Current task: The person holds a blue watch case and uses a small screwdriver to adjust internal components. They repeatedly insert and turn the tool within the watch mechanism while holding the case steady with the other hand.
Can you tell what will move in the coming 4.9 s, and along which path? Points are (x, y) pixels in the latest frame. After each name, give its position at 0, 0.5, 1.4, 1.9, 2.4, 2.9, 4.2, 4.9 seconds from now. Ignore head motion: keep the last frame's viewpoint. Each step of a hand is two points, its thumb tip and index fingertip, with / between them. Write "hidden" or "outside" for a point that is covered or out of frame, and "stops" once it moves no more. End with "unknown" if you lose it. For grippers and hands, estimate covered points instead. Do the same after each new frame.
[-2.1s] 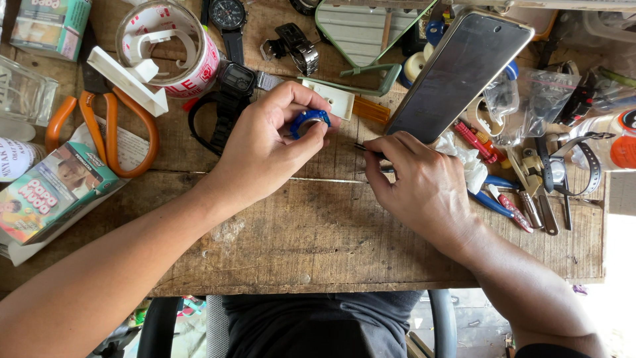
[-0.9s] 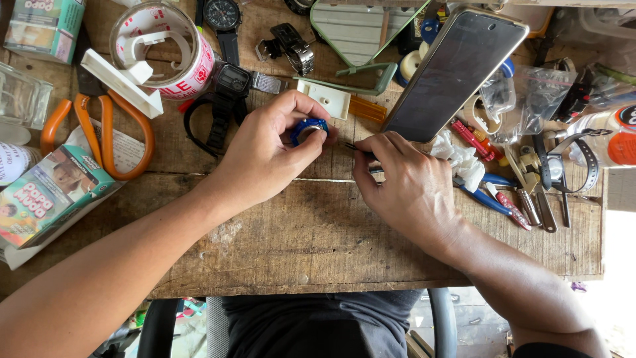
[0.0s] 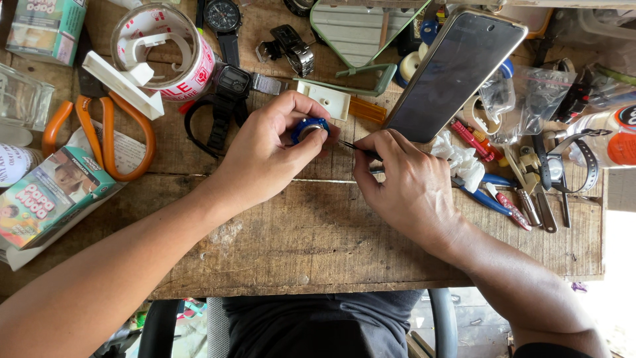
blue watch case: (311, 130) (310, 131) (311, 129) (319, 144) (319, 144) (319, 144) (309, 136) (304, 134)
black tweezers: (366, 152) (364, 153) (369, 150) (364, 152) (361, 152) (360, 151) (370, 151) (360, 132)
left hand: (326, 135)/(327, 125) (326, 137)/(328, 126) (321, 136)/(331, 123) (331, 148)/(342, 140) (330, 148)/(342, 142) (330, 149)/(341, 142) (325, 132)/(333, 136) (321, 128)/(329, 136)

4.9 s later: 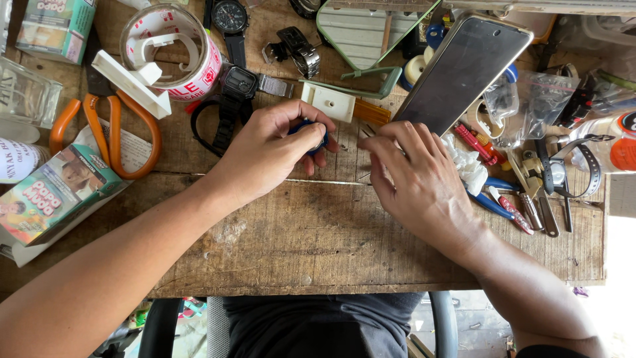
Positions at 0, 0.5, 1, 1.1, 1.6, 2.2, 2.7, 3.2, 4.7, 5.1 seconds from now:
blue watch case: (310, 135) (312, 137) (315, 139) (315, 139) (318, 141) stops
small black screwdriver: (380, 172) (380, 172) (374, 166) (380, 168) (386, 149) (381, 150) (383, 147) (376, 151) stops
left hand: (327, 130)/(335, 138) (328, 136)/(338, 139) (334, 141)/(343, 137) (335, 141)/(343, 136) (335, 142)/(345, 139) (334, 143)/(344, 137) (334, 143)/(344, 141) (336, 145)/(346, 141) (338, 149)/(346, 142) (341, 153)/(347, 143)
right hand: (374, 158)/(367, 144) (366, 170)/(374, 165) (356, 168)/(357, 158) (365, 171)/(368, 156) (375, 153)/(367, 136) (370, 154)/(373, 136) (374, 144)/(371, 135) (364, 150)/(362, 139) stops

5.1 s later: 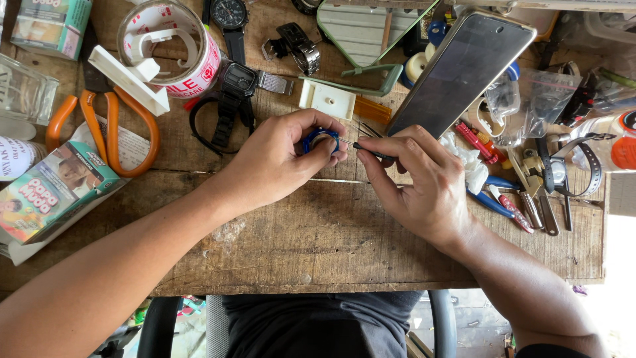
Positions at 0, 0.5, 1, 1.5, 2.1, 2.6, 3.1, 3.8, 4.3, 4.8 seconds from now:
small black screwdriver: (377, 153) (377, 155) (378, 156) (368, 157) (362, 155) (363, 156) (369, 159) (369, 157) (360, 155) (369, 156)
left hand: (341, 151)/(348, 140) (344, 155)/(349, 140) (347, 154)/(349, 140) (345, 159)/(349, 143) stops
right hand: (364, 150)/(363, 141) (365, 152)/(363, 144) (361, 153)/(367, 142) (365, 162)/(366, 150) (356, 155)/(376, 161) (356, 158)/(372, 157) (363, 164)/(364, 154) (358, 155)/(369, 150) (354, 158)/(364, 150) (358, 162)/(369, 143)

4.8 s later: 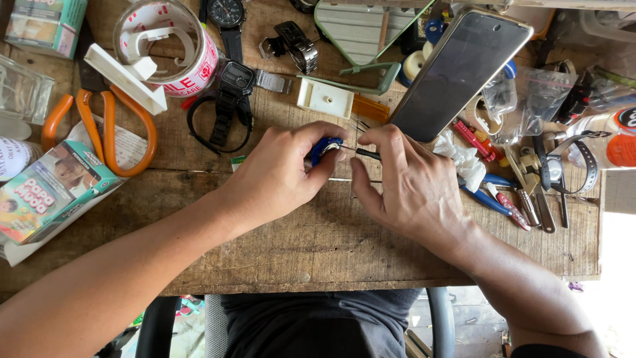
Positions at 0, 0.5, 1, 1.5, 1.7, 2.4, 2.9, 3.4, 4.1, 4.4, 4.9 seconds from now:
blue watch case: (326, 149) (328, 151) (326, 149) (327, 148) (327, 147) (323, 141) (311, 120) (309, 119) (310, 110) (312, 107) (318, 107)
black tweezers: (366, 127) (366, 127) (366, 127) (366, 127) (366, 127) (366, 127) (366, 127) (366, 127) (366, 127) (390, 142) (388, 150)
small black screwdriver: (368, 153) (360, 152) (366, 151) (359, 151) (369, 152) (365, 150) (380, 152) (368, 171) hidden hidden hidden
left hand: (341, 159)/(348, 138) (340, 164)/(350, 140) (343, 159)/(350, 138) (343, 158)/(349, 139) (343, 157)/(349, 136) (344, 152)/(353, 133) (328, 126)/(339, 116) (327, 120)/(337, 115) (322, 115)/(338, 97) (322, 111)/(339, 90) (322, 116)/(335, 90)
right hand: (357, 159)/(368, 140) (350, 153)/(378, 161) (360, 157)/(369, 147) (354, 154)/(376, 162) (353, 160)/(370, 137) (359, 153)/(368, 149) (381, 160)/(380, 149) (359, 174)/(366, 162) (375, 154)/(381, 143) (381, 153)/(395, 142) (388, 157)/(392, 140)

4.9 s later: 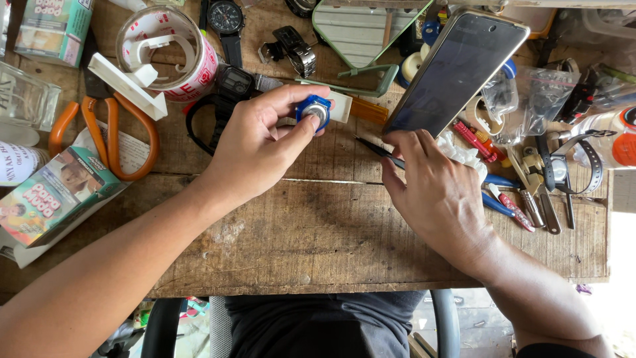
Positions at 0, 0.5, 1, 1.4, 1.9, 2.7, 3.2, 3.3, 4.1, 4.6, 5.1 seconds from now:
blue watch case: (314, 111) (318, 122) (318, 128) (316, 131) (315, 130) (315, 132) (315, 132) (315, 132) (315, 132) (315, 133) (311, 139)
black tweezers: (385, 153) (380, 154) (383, 157) (389, 155) (388, 171) (383, 175) (381, 173) (382, 171) (376, 170) (380, 164) (385, 160)
left hand: (318, 121)/(331, 94) (326, 128)/(332, 111) (327, 135)/(323, 122) (326, 138)/(323, 126) (326, 138)/(324, 125) (326, 140)/(325, 127) (326, 139)/(327, 127) (326, 139)/(327, 127) (326, 139)/(328, 127) (325, 140)/(338, 131) (320, 148)/(346, 136)
right hand: (386, 160)/(391, 143) (382, 168)/(389, 151) (376, 162)/(386, 152) (380, 156)/(390, 148) (375, 168)/(373, 162) (372, 171)/(366, 165) (368, 169)/(362, 165) (368, 169)/(367, 163) (368, 171)/(359, 162) (363, 161)/(358, 156) (369, 154)/(370, 143)

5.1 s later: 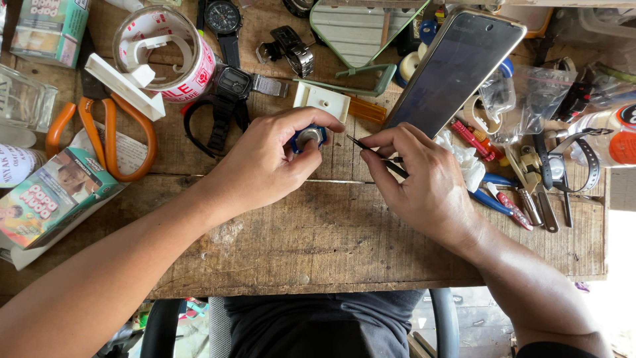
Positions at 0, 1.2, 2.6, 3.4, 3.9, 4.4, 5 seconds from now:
blue watch case: (309, 138) (309, 141) (311, 134) (324, 142) (323, 145) stops
left hand: (317, 147)/(344, 135) (318, 148)/(350, 136) (321, 144)/(346, 113) (332, 148)/(346, 129) (334, 145)/(347, 134) stops
right hand: (367, 153)/(368, 142) (366, 153)/(366, 143) (367, 153)/(365, 143) (360, 153)/(359, 145) (356, 156)/(354, 148) (354, 156)/(356, 149) (358, 159)/(359, 148)

